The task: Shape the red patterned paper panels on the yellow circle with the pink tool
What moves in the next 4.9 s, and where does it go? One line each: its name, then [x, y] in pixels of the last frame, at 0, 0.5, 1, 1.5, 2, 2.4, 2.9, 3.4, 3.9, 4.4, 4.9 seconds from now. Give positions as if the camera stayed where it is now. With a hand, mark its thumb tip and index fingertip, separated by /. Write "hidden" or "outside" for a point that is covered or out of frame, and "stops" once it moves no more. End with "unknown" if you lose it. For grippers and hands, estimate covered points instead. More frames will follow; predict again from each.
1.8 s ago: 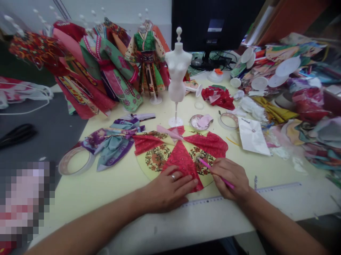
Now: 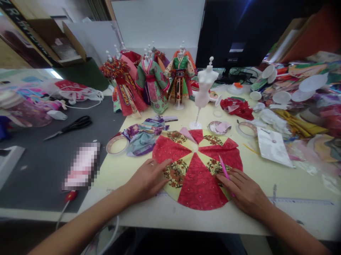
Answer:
pink pen-shaped tool: [225, 172] [227, 168] [220, 170] [212, 148] [204, 150] [204, 152] [203, 153] [203, 153] [203, 153] [202, 156] [202, 157]
yellow circle with red patterned panels: [196, 164] [196, 163] [193, 158] stops
left hand: [166, 178]/[171, 160] [174, 170]/[176, 147] [168, 152]/[170, 133] [198, 154]/[200, 151] [197, 160]/[202, 159] [197, 161]/[200, 160] [197, 162]/[199, 159] [197, 161]/[198, 163] [197, 161]/[198, 163] [196, 162]/[197, 166] [194, 164]/[195, 167]
right hand: [231, 184]/[217, 177] [229, 177]/[222, 168] [222, 175]/[216, 166] [210, 156]/[206, 149] [204, 159]/[199, 155] [203, 161]/[200, 159] [203, 162]/[200, 162] [202, 163]/[199, 159] [203, 163]/[199, 158] [203, 162]/[198, 161] [201, 163]/[199, 165]

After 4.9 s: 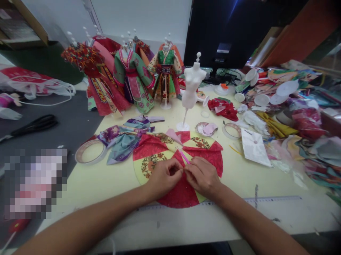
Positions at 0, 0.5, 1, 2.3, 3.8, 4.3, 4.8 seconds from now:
pink pen-shaped tool: [189, 163] [194, 156] [190, 156] [189, 158] [198, 173] stops
left hand: [180, 171]/[182, 174] [184, 166]/[185, 165] [179, 159]/[177, 154] [179, 160]/[174, 149] [177, 158]/[171, 147] stops
right hand: [188, 169]/[185, 172] [192, 162]/[189, 161] [189, 167]/[183, 158] [189, 171]/[183, 159] [199, 177]/[192, 173] [201, 175]/[194, 171] [199, 177]/[192, 173]

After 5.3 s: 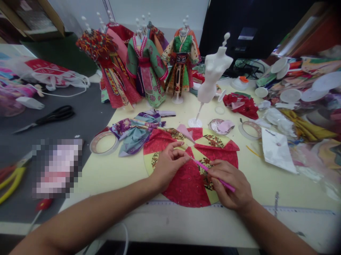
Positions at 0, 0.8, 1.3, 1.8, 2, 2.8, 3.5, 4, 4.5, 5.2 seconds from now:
pink pen-shaped tool: [213, 174] [208, 172] [201, 166] [199, 165] [199, 165] [211, 166] [231, 155] [232, 139] [226, 139] [224, 156]
left hand: [190, 156]/[183, 144] [184, 153]/[185, 135] [181, 155]/[187, 137] [181, 155]/[187, 136] [181, 155]/[188, 137] [182, 156]/[186, 133] [177, 144]/[178, 133] [177, 143]/[177, 131] [168, 166]/[173, 147] [155, 155]/[166, 146]
right hand: [214, 177]/[208, 174] [208, 175]/[203, 174] [203, 171]/[199, 167] [201, 169]/[197, 165] [200, 169]/[197, 165] [211, 168]/[208, 166] [226, 163]/[226, 155] [219, 149]/[221, 138] [216, 150]/[216, 143] [224, 167]/[218, 162]

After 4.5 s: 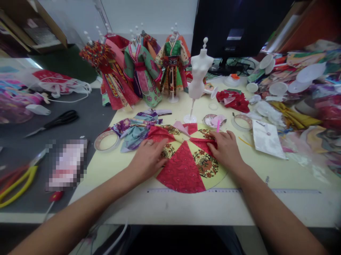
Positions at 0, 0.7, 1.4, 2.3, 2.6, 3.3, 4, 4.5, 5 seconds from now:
pink pen-shaped tool: [218, 131] [217, 146] [211, 148] [228, 138] [217, 136] [228, 124] [214, 135] [235, 125] [229, 137]
yellow circle with red patterned panels: [186, 153] [185, 153] [185, 162] [182, 165] [183, 165] [188, 149] [188, 150] [186, 152] [186, 152]
left hand: [166, 158]/[169, 140] [153, 148]/[163, 140] [164, 175]/[175, 163] [146, 169]/[155, 154] [151, 147]/[157, 135] [160, 130]/[167, 122] [167, 145]/[175, 135] [175, 135]/[178, 130] [177, 139]/[179, 140]
right hand: [210, 142]/[209, 135] [216, 155]/[211, 152] [209, 162]/[206, 160] [221, 150]/[220, 146] [212, 149]/[211, 144] [220, 134]/[218, 130] [212, 145]/[209, 143] [226, 136]/[221, 131] [224, 143]/[223, 132]

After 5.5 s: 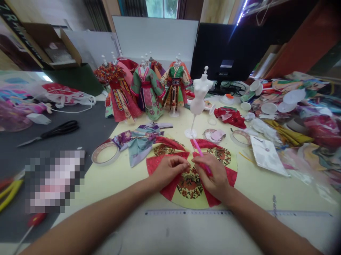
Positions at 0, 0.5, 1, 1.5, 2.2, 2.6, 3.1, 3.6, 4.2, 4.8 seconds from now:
pink pen-shaped tool: [202, 156] [197, 158] [195, 160] [194, 159] [195, 160] [196, 161] [204, 156] [202, 155] [198, 160] [200, 159]
left hand: [190, 165]/[190, 167] [191, 167]/[192, 169] [194, 168]/[192, 170] [189, 168]/[191, 170] [186, 172]/[186, 176] [186, 173]/[189, 175] [185, 158]/[186, 160] [190, 164]/[188, 158] [188, 162]/[183, 153] [187, 162]/[184, 153]
right hand: [198, 166]/[194, 161] [195, 169]/[190, 165] [196, 171]/[189, 169] [193, 171]/[189, 169] [194, 173]/[191, 171] [195, 173]/[193, 170] [197, 165]/[200, 162] [197, 168]/[197, 163] [197, 172]/[192, 169] [198, 172]/[193, 166]

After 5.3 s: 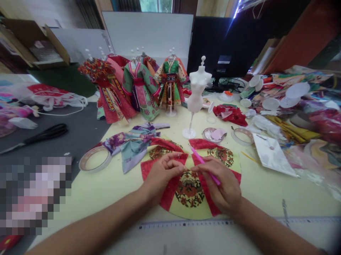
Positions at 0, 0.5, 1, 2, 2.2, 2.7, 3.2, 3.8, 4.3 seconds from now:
pink pen-shaped tool: [205, 165] [215, 179] [211, 178] [212, 176] [209, 177] [208, 178] [212, 177] [211, 175] [217, 201]
left hand: [185, 167]/[182, 154] [184, 165]/[181, 153] [185, 165]/[181, 153] [184, 165]/[180, 153] [184, 165]/[181, 153] [186, 169]/[183, 154] [185, 166]/[182, 154] [181, 162]/[184, 151] [185, 220]/[190, 204]
right hand: [206, 175]/[197, 168] [219, 183]/[212, 179] [215, 180]/[207, 179] [215, 179]/[210, 177] [214, 182]/[207, 178] [212, 182]/[204, 178] [215, 181]/[208, 176] [214, 178]/[209, 176] [219, 204]/[214, 202]

